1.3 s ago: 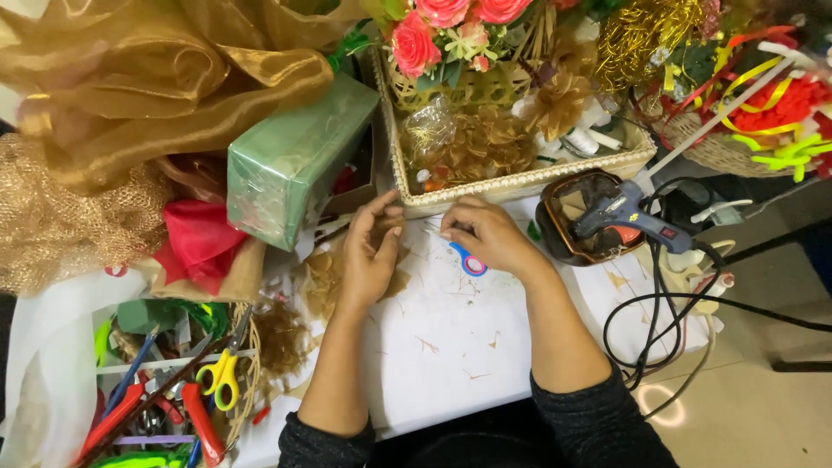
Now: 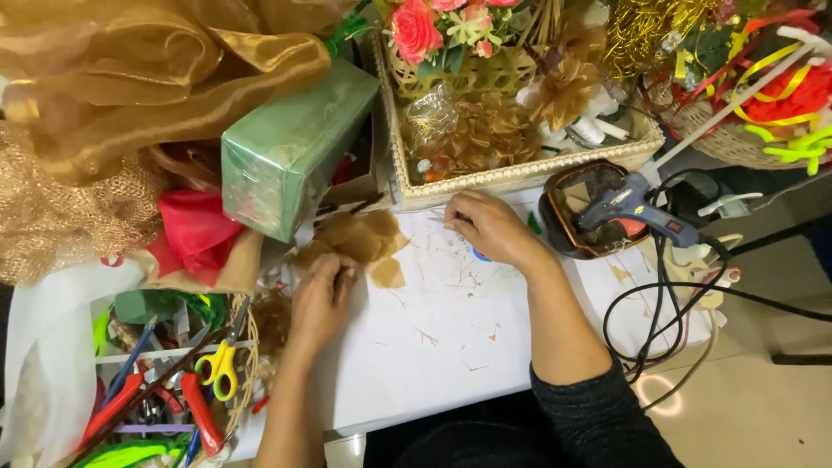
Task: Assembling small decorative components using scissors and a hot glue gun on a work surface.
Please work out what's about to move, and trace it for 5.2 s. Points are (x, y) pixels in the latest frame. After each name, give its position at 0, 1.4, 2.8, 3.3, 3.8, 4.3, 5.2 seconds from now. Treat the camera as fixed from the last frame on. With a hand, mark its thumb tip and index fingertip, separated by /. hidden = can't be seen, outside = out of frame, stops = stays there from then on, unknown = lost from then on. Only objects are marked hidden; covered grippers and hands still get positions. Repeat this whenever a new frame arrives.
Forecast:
small gold organza petal: (346, 264) (423, 222) (415, 210) (416, 217) (417, 222) (422, 224) (413, 221)
left hand: (354, 274)/(356, 273) (413, 217)/(406, 184) (410, 215)/(407, 184) (414, 216)/(420, 203) (418, 219)/(416, 210) (417, 228)/(420, 221) (411, 225)/(412, 217)
right hand: (448, 226)/(451, 222) (441, 226)/(438, 224) (422, 218)/(428, 202) (425, 209)/(425, 207) (424, 213)/(424, 211) (428, 217)/(426, 214) (421, 212)/(420, 213)

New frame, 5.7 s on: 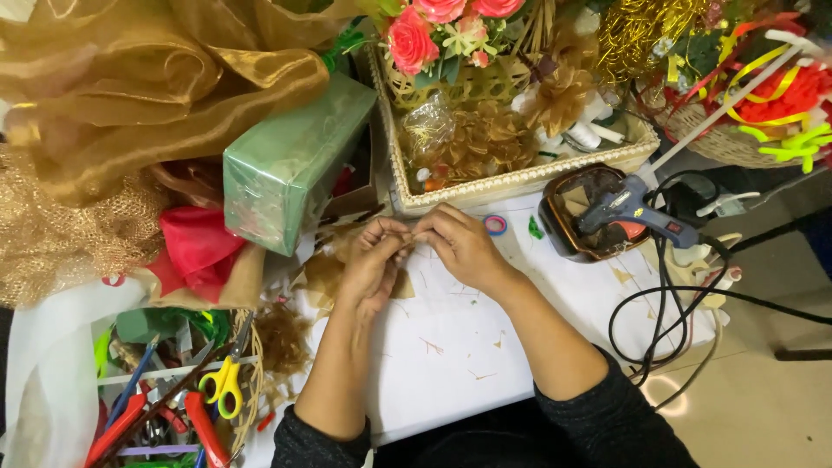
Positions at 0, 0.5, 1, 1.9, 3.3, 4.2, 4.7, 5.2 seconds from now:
left hand: (408, 237)/(405, 229) (415, 239)/(422, 225) (412, 231)/(414, 228) (412, 239)/(416, 242) (408, 234)/(412, 233) (415, 229)/(417, 232) (416, 231)/(416, 233) (419, 241)/(420, 238)
right hand: (417, 233)/(415, 235) (427, 232)/(427, 236) (421, 226)/(424, 230) (424, 226)/(422, 232) (430, 224)/(422, 214) (425, 229)/(425, 231) (424, 227)/(427, 229) (433, 228)/(428, 236)

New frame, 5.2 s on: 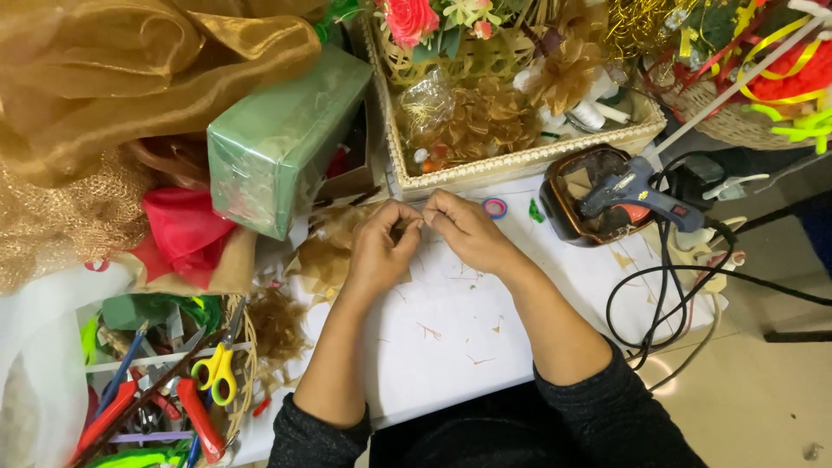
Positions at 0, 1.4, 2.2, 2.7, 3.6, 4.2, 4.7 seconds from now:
small gold organza petal: (421, 218) (372, 202) (401, 211) (435, 230) (440, 232) (448, 244) (425, 232)
left hand: (419, 225)/(420, 222) (371, 199)/(371, 195) (402, 210)/(404, 207) (435, 233)/(438, 230) (443, 234)/(444, 231) (455, 242)/(457, 239) (426, 225)/(428, 223)
right hand: (433, 212)/(429, 220) (431, 231)/(431, 224) (443, 218)/(445, 217) (435, 219)/(437, 213) (445, 207)/(441, 189) (452, 189)/(450, 174) (460, 180)/(453, 170)

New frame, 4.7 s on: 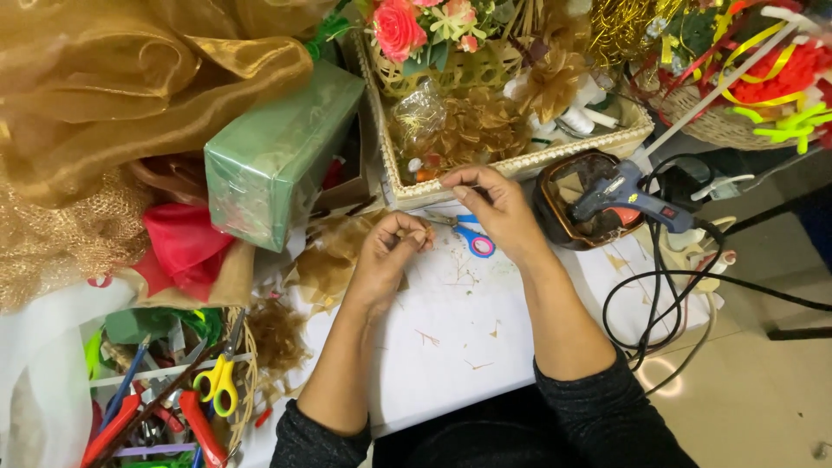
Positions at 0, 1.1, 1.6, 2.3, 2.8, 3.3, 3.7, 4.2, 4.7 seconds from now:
small gold organza petal: (421, 239) (376, 216) (403, 219) (420, 226) (420, 227) (425, 227) (425, 223) (417, 224) (414, 224)
left hand: (422, 232)/(423, 230) (381, 211)/(378, 210) (402, 219)/(402, 217) (417, 222)/(418, 217) (419, 223)/(422, 219) (422, 226)/(425, 219) (424, 225)/(427, 220) (412, 219)/(415, 223) (414, 219)/(414, 212)
right hand: (454, 187)/(446, 177) (435, 215)/(436, 220) (451, 200)/(448, 196) (426, 227)/(428, 223) (426, 226)/(429, 221) (421, 227)/(416, 206) (421, 221)/(422, 211) (420, 219)/(422, 215) (421, 222)/(420, 220)

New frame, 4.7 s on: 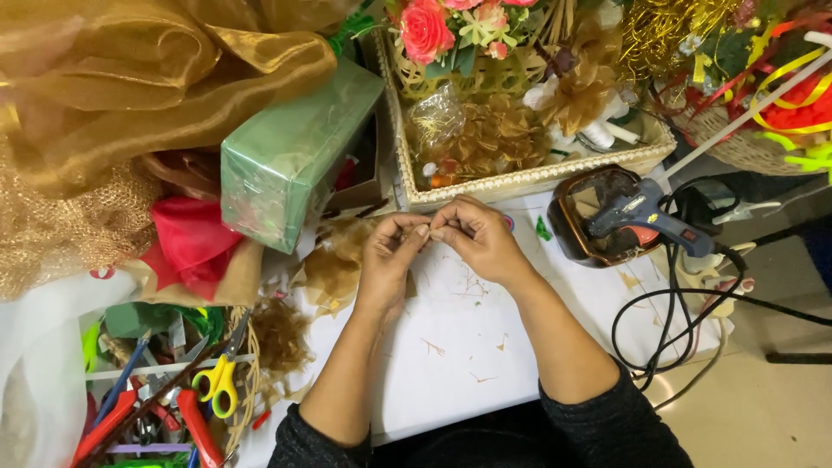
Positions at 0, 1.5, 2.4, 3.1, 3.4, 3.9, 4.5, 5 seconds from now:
small gold organza petal: (426, 231) (418, 237) (446, 225) (423, 239) (440, 218) (431, 251) (442, 229) (435, 230)
left hand: (427, 226)/(426, 219) (407, 217)/(410, 217) (446, 242)/(449, 246) (426, 223)/(426, 224) (444, 234)/(446, 243) (411, 221)/(415, 226) (446, 235)/(448, 239) (434, 229)/(437, 231)
right hand: (433, 230)/(433, 229) (432, 240)/(432, 239) (448, 211)/(448, 209) (441, 228)/(441, 226) (450, 208)/(447, 210) (442, 231)/(439, 236) (446, 214)/(444, 212) (445, 217)/(445, 219)

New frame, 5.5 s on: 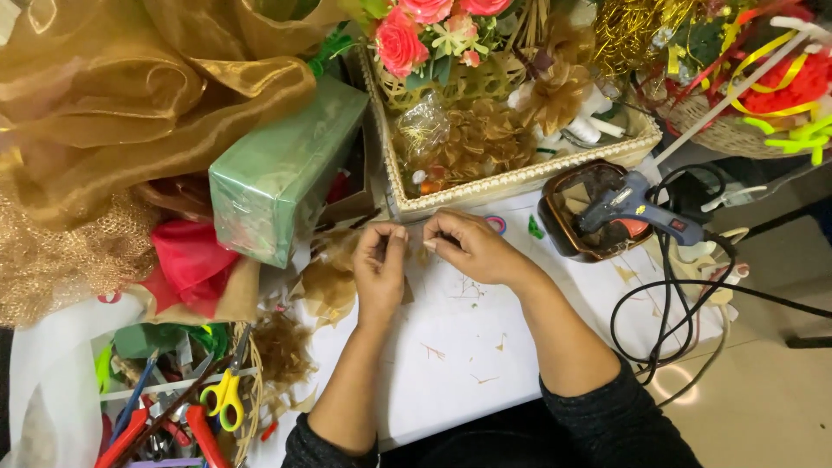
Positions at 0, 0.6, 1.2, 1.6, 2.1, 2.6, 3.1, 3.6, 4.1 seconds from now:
left hand: (400, 229)/(404, 235) (425, 239)/(429, 237) (424, 241)/(426, 237) (424, 242)/(425, 236) (408, 231)/(409, 229) (419, 235)/(421, 230) (416, 231)/(417, 230) (407, 230)/(407, 233) (417, 231)/(418, 233)
right hand: (429, 244)/(429, 242) (429, 232)/(429, 233) (425, 237)/(419, 226) (422, 240)/(422, 237) (498, 239)/(480, 267) (438, 220)/(426, 211) (429, 234)/(425, 220) (428, 238)/(424, 226) (420, 233)/(423, 226)

